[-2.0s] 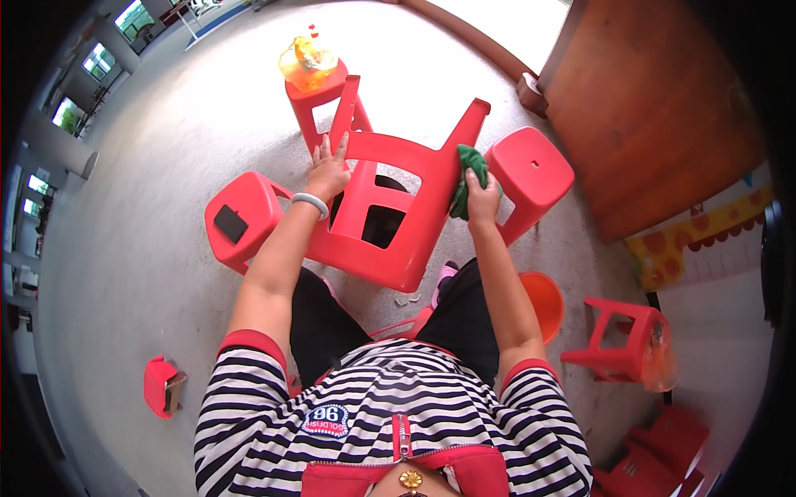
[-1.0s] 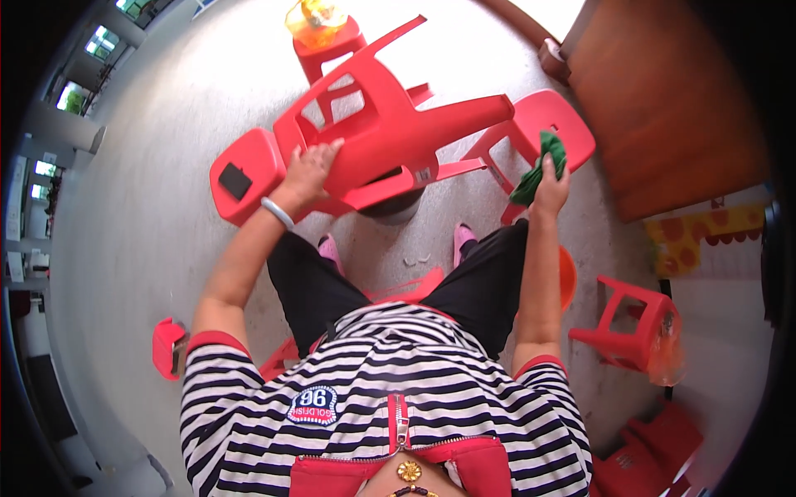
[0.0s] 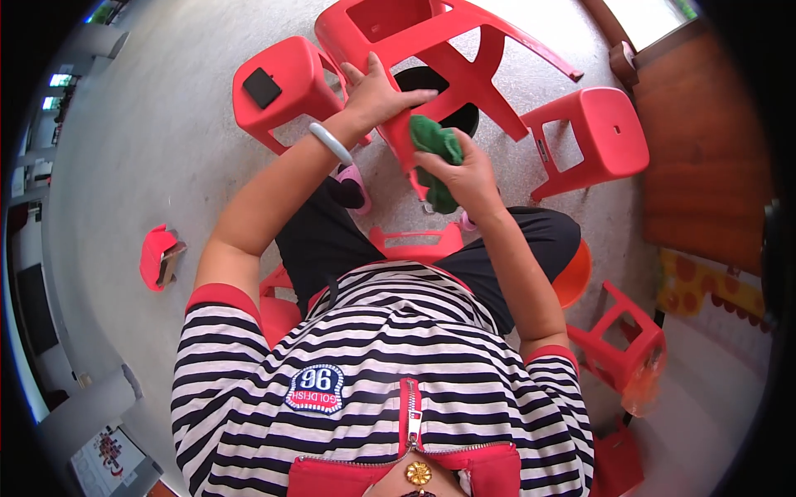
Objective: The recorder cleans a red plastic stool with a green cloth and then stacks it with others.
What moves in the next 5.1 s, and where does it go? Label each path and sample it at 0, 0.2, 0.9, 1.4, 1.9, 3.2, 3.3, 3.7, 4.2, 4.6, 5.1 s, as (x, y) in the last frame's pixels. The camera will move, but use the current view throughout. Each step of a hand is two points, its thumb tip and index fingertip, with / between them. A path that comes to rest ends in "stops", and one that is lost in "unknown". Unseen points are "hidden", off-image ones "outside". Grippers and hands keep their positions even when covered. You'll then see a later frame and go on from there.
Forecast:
red plastic stool: (429, 56) (422, 55) (429, 44) (418, 47) (431, 47) (433, 41) (436, 40) (437, 30) (442, 34) (434, 30) (429, 28)
green cloth: (435, 155) (431, 165) (439, 109) (385, 102) (401, 158) (385, 43) (389, 42) (384, 86) (372, 84) (406, 84) (445, 89)
left hand: (414, 97)/(365, 55) (395, 89)/(358, 48) (384, 84)/(368, 38) (360, 98)/(358, 44) (365, 88)/(365, 39) (366, 79)/(372, 30) (364, 80)/(375, 28) (371, 76)/(364, 28) (367, 79)/(367, 29) (364, 77)/(361, 29) (368, 76)/(359, 30)
right hand: (418, 155)/(427, 141) (454, 133)/(450, 124) (456, 82)/(443, 81) (364, 109)/(363, 94) (390, 185)/(387, 171) (371, 54)/(372, 48) (381, 53)/(383, 46) (367, 113)/(373, 97) (354, 89)/(355, 82) (408, 105)/(407, 105) (428, 108)/(428, 97)

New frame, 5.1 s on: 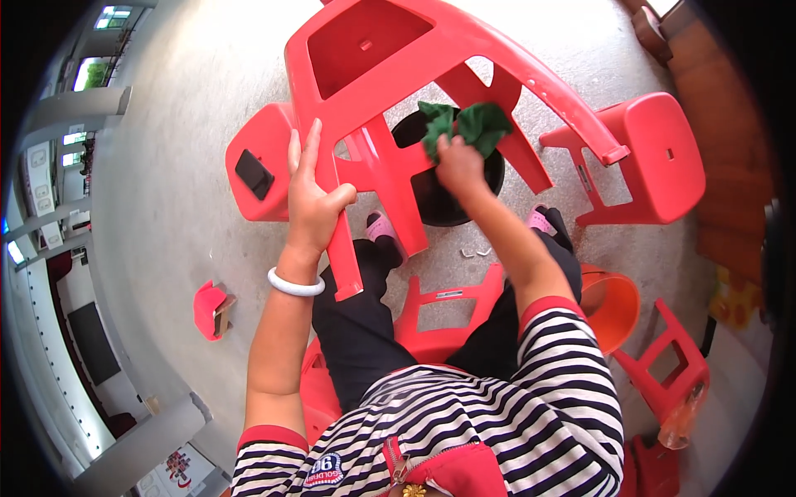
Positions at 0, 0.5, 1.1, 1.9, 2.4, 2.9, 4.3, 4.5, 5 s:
red plastic stool: (410, 87) (410, 88) (394, 97) (419, 94) (407, 91) (404, 93) (422, 101) (429, 97) (442, 103)
green cloth: (463, 127) (460, 128) (382, 172) (425, 214) (416, 229) (400, 150) (483, 117) (507, 162) (513, 156)
left hand: (347, 188)/(318, 119) (346, 183)/(323, 117) (349, 180)/(317, 121) (364, 169)/(333, 109) (352, 174)/(321, 115) (351, 187)/(321, 122) (349, 184)/(334, 117) (343, 177)/(328, 115) (354, 175)/(341, 111)
right hand: (447, 156)/(445, 141) (475, 133)/(473, 128) (382, 144)/(385, 148) (416, 227)/(412, 221) (410, 206)/(403, 189) (413, 171)/(397, 158) (490, 137)/(481, 119) (514, 186)/(508, 165) (506, 170)/(505, 163)

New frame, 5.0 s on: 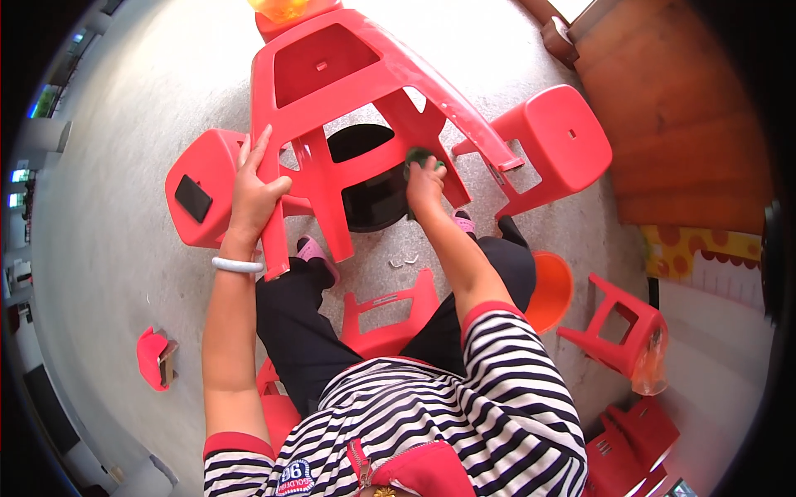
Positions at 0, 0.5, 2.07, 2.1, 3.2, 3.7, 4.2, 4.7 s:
red plastic stool: (354, 112) (345, 110) (358, 106) (358, 109) (338, 108) (292, 122) (325, 120) (372, 114)
green cloth: (420, 162) (437, 196) (304, 200) (299, 205) (295, 203) (318, 204) (443, 130) (474, 158)
left hand: (283, 180)/(271, 125) (278, 178)/(263, 128) (273, 144)/(268, 114) (268, 142)/(265, 116) (345, 235)/(348, 234) (323, 236)/(322, 228) (294, 222)/(281, 207) (333, 170)/(299, 116)
right hand: (415, 175)/(414, 169) (439, 218)/(438, 200) (300, 178)/(308, 157) (276, 180)/(290, 156) (269, 204)/(283, 174) (309, 144)/(312, 118) (483, 88)/(455, 85) (510, 122)/(480, 114)

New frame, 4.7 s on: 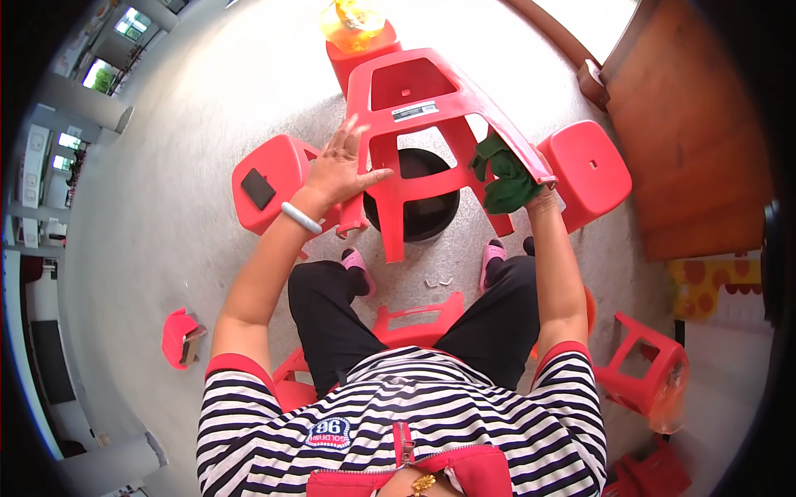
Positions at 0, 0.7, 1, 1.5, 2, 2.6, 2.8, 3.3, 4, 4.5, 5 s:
green cloth: (504, 176) (428, 171) (400, 175) (409, 184) (430, 194) (444, 176) (441, 171) (436, 160) (458, 184) (457, 172) (392, 220)
left hand: (388, 168)/(366, 125) (387, 138)/(381, 109) (400, 141)/(395, 109) (398, 148)/(391, 107) (394, 143)/(392, 108) (393, 142)/(395, 106) (396, 143)/(399, 107) (391, 141)/(397, 105) stops
right hand: (534, 146)/(510, 139) (443, 143)/(424, 145) (380, 140)/(378, 137) (420, 202)/(416, 191) (413, 198)/(423, 180) (461, 167)/(460, 166) (449, 116)/(454, 109) (453, 158)/(447, 143) (477, 180)/(472, 172) (444, 171)/(447, 164) (389, 234)/(386, 227)

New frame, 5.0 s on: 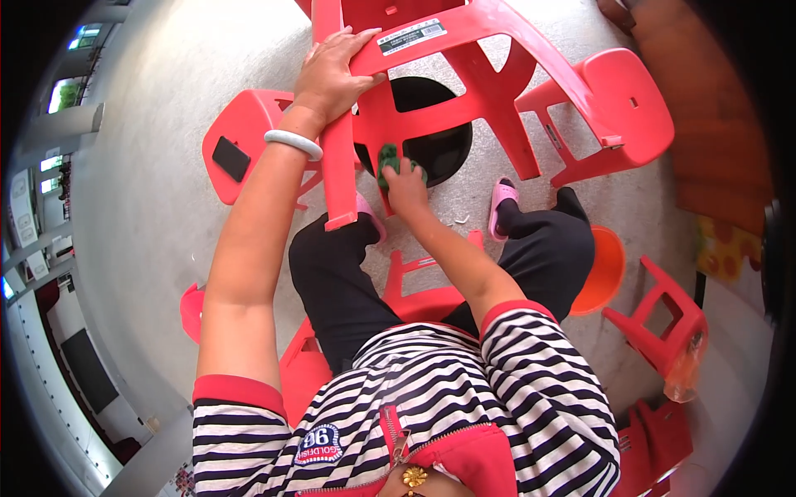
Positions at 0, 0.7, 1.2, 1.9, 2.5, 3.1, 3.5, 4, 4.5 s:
green cloth: (394, 165) (474, 76) (508, 145) (493, 133) (491, 113) (518, 166) (480, 101) (520, 163) (471, 125)
left hand: (381, 72)/(373, 27) (373, 76)/(367, 31) (368, 73)/(364, 29) (381, 73)/(374, 30) (363, 78)/(373, 32) (358, 76)/(364, 32) stops
right hand: (393, 182)/(388, 174) (462, 82)/(459, 79) (508, 161)/(503, 146) (507, 149)/(501, 132) (494, 121)/(492, 114) (520, 177)/(519, 161) (480, 105)/(481, 100) (519, 174)/(517, 158) (479, 123)/(478, 105)

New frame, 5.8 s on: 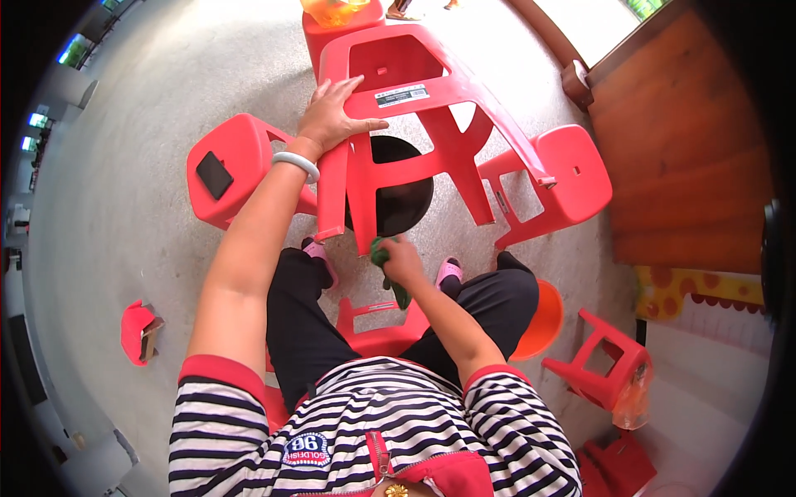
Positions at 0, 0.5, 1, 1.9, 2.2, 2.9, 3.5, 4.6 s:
red plastic stool: (408, 114) (394, 123) (404, 136) (355, 137) (352, 135) (372, 127) (369, 125) (359, 126)
green cloth: (389, 267) (561, 172) (544, 181) (498, 201) (472, 210) (467, 210) (391, 170) (351, 208)
left hand: (381, 125)/(361, 77) (351, 115)/(349, 116) (354, 116)/(355, 124) (344, 51)/(359, 61) (364, 104)/(344, 69) (352, 136)/(346, 96) (360, 144)/(353, 100) (339, 147)/(332, 105)
right hand: (387, 262)/(381, 247) (576, 142)/(575, 137) (530, 166)/(546, 128) (500, 181)/(500, 164) (456, 190)/(479, 184) (461, 197)/(467, 187) (387, 181)/(391, 172) (343, 171)/(338, 163)

